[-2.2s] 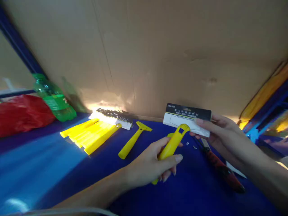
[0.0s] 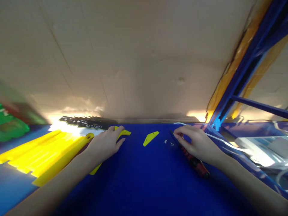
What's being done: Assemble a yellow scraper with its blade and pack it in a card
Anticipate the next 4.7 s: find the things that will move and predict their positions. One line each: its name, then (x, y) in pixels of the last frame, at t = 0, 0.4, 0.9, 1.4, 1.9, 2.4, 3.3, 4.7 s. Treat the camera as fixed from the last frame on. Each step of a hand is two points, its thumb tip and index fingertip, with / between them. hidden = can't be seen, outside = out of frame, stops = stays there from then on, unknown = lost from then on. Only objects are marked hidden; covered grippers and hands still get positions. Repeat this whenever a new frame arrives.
yellow scraper handle: (108, 150) (131, 146) (133, 162) (133, 162) (134, 160) (133, 159) (133, 161) (137, 174)
metal scraper blade: (182, 138) (182, 138) (182, 138) (183, 137) (175, 129) (166, 144) (162, 142) (166, 171)
left hand: (124, 135)/(122, 128) (142, 144)/(143, 135) (150, 156)/(156, 152) (150, 157)/(156, 154) (150, 156)/(157, 143) (150, 157)/(155, 145) (150, 158)/(157, 148) (151, 175)/(154, 167)
right hand: (177, 134)/(174, 138) (193, 131)/(190, 132) (183, 143)/(186, 140) (190, 143)/(186, 141) (176, 137)/(174, 126) (163, 155)/(169, 152) (160, 158)/(168, 152) (163, 170)/(159, 163)

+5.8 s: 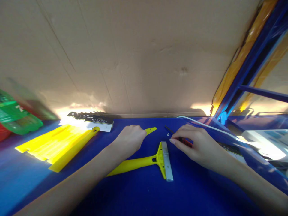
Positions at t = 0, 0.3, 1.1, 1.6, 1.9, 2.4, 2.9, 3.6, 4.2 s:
yellow scraper handle: (140, 163) (140, 163) (140, 163) (140, 163) (139, 161) (141, 162) (140, 162) (142, 163) (141, 157)
yellow clamp plate: (149, 131) (148, 129) (164, 140) (172, 144) (173, 145) (168, 159) (165, 161) (164, 161) (165, 155)
metal scraper blade: (167, 161) (167, 161) (167, 161) (167, 161) (166, 161) (168, 173) (169, 176) (170, 167) (171, 155)
left hand: (142, 135)/(140, 140) (138, 135)/(141, 135) (158, 137)/(154, 135) (165, 153)/(161, 145) (155, 167)/(155, 153) (156, 167)/(154, 161) (156, 167)/(155, 161) (155, 165)/(161, 161) (157, 157)/(161, 157)
right hand: (172, 139)/(171, 142) (174, 137)/(172, 141) (167, 140)/(169, 144) (170, 132)/(171, 134) (171, 134)/(175, 124) (168, 148)/(163, 143) (164, 156)/(159, 158) (165, 167)/(158, 146) (166, 145)/(164, 131)

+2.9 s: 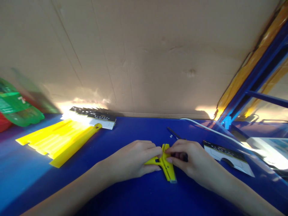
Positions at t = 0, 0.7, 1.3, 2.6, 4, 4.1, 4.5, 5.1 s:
yellow scraper handle: (144, 163) (145, 163) (147, 158) (140, 146) (142, 153) (142, 153) (141, 151) (140, 148)
yellow clamp plate: (168, 163) (167, 163) (171, 157) (162, 144) (165, 153) (166, 154) (165, 152) (160, 147)
metal scraper blade: (173, 179) (173, 170) (176, 158) (166, 145) (171, 159) (172, 159) (171, 155) (165, 147)
small metal nut: (171, 136) (171, 136) (171, 136) (171, 136) (166, 141) (164, 142) (162, 140) (159, 138)
left hand: (159, 168)/(159, 163) (158, 167)/(164, 163) (163, 159)/(166, 159) (148, 150)/(159, 147) (152, 159)/(163, 154) (151, 159)/(163, 155) (152, 157)/(162, 153) (149, 153)/(158, 150)
right hand: (168, 157)/(162, 160) (168, 169)/(162, 147) (171, 147)/(168, 132) (181, 138)/(176, 132) (171, 139)/(169, 143) (170, 140)/(168, 147) (171, 148)/(169, 154) (177, 135)/(174, 136)

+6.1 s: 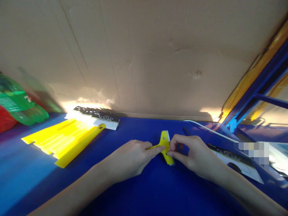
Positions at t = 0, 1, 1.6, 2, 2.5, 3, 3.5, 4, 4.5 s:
yellow scraper handle: (145, 149) (147, 153) (151, 154) (152, 155) (152, 156) (151, 154) (143, 163) (146, 166) (147, 170)
yellow clamp plate: (166, 148) (170, 150) (172, 152) (173, 152) (174, 152) hidden hidden hidden hidden
metal scraper blade: (171, 147) (176, 150) (177, 153) (178, 153) (180, 153) (177, 139) (168, 128) (171, 131) (172, 130)
small silver screw: hidden hidden hidden hidden hidden (184, 143) (183, 142) (180, 143) (176, 145)
left hand: (152, 155)/(164, 150) (150, 156)/(168, 150) (145, 160)/(175, 161) (145, 161)/(174, 163) (145, 161)/(175, 165) (158, 155)/(173, 145) (161, 146)/(161, 129) (164, 150)/(164, 132) (166, 153)/(166, 135)
right hand: (170, 151)/(172, 153) (169, 145)/(175, 133) (169, 147)/(176, 134) (170, 147)/(176, 133) (171, 147)/(177, 132) (182, 128)/(185, 125) (185, 142)/(180, 140) (187, 143)/(181, 141) (179, 142)/(182, 142)

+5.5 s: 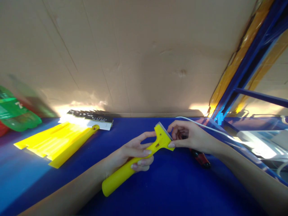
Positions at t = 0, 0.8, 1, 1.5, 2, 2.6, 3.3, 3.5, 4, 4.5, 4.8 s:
yellow scraper handle: (134, 164) (134, 160) (134, 161) (136, 164) (137, 165) (136, 166) (138, 167) (136, 164) (136, 161) (125, 159) (125, 160)
metal scraper blade: (166, 131) (157, 126) (158, 127) (160, 125) (161, 125) (164, 128) (167, 131) (167, 132) (162, 130) (146, 126) (144, 126)
red and black screwdriver: (196, 154) (196, 154) (196, 154) (196, 154) (196, 154) (196, 154) (196, 154) (196, 154) (196, 150) (191, 129) (190, 137)
small silver screw: hidden (160, 135) (161, 136) (165, 140) (166, 142) (167, 146) (169, 147) (168, 143) (164, 138) (149, 134) (148, 134)
small silver screw: hidden hidden hidden (161, 132) (161, 134) (161, 134) (161, 133) (161, 133) (157, 130) (141, 127) (140, 128)
left hand: (152, 153)/(159, 135) (150, 142)/(151, 128) (151, 144)/(152, 129) (155, 149)/(158, 133) (156, 151)/(160, 133) (155, 154)/(160, 136) (157, 157)/(163, 137) (155, 153)/(160, 134) (153, 145)/(155, 132) (138, 142)/(139, 129) (138, 142)/(139, 130)
right hand: (167, 147)/(169, 134) (177, 136)/(170, 134) (176, 136)/(171, 135) (165, 131)/(165, 134) (166, 132)/(164, 137) (162, 135)/(160, 123) (163, 137)/(163, 129) (167, 126)/(166, 122) (185, 149)/(194, 142) (187, 130)/(182, 126) (182, 139)/(178, 136)

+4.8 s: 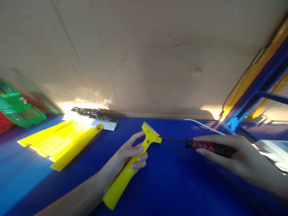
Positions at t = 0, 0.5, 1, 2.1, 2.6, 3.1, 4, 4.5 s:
yellow scraper handle: (131, 167) (131, 167) (132, 167) (137, 174) (136, 174) (135, 171) (137, 173) (140, 165)
red and black screwdriver: (205, 146) (204, 147) (200, 147) (196, 140) (195, 142) (193, 139) (198, 139) (198, 138)
small silver screw: (148, 131) (147, 131) (149, 132) (151, 133) (151, 134) (150, 132) (153, 133) (155, 131)
left hand: (146, 148)/(146, 133) (146, 148)/(147, 132) (148, 149)/(147, 134) (153, 153)/(148, 134) (152, 153)/(147, 135) (153, 151)/(147, 133) (155, 152)/(150, 135) (155, 146)/(153, 132)
right hand: (197, 149)/(191, 143) (197, 152)/(191, 145) (203, 152)/(198, 138) (209, 126)/(205, 134) (208, 128)/(204, 133) (208, 127)/(203, 128) (211, 126)/(206, 129) (210, 128)/(206, 123)

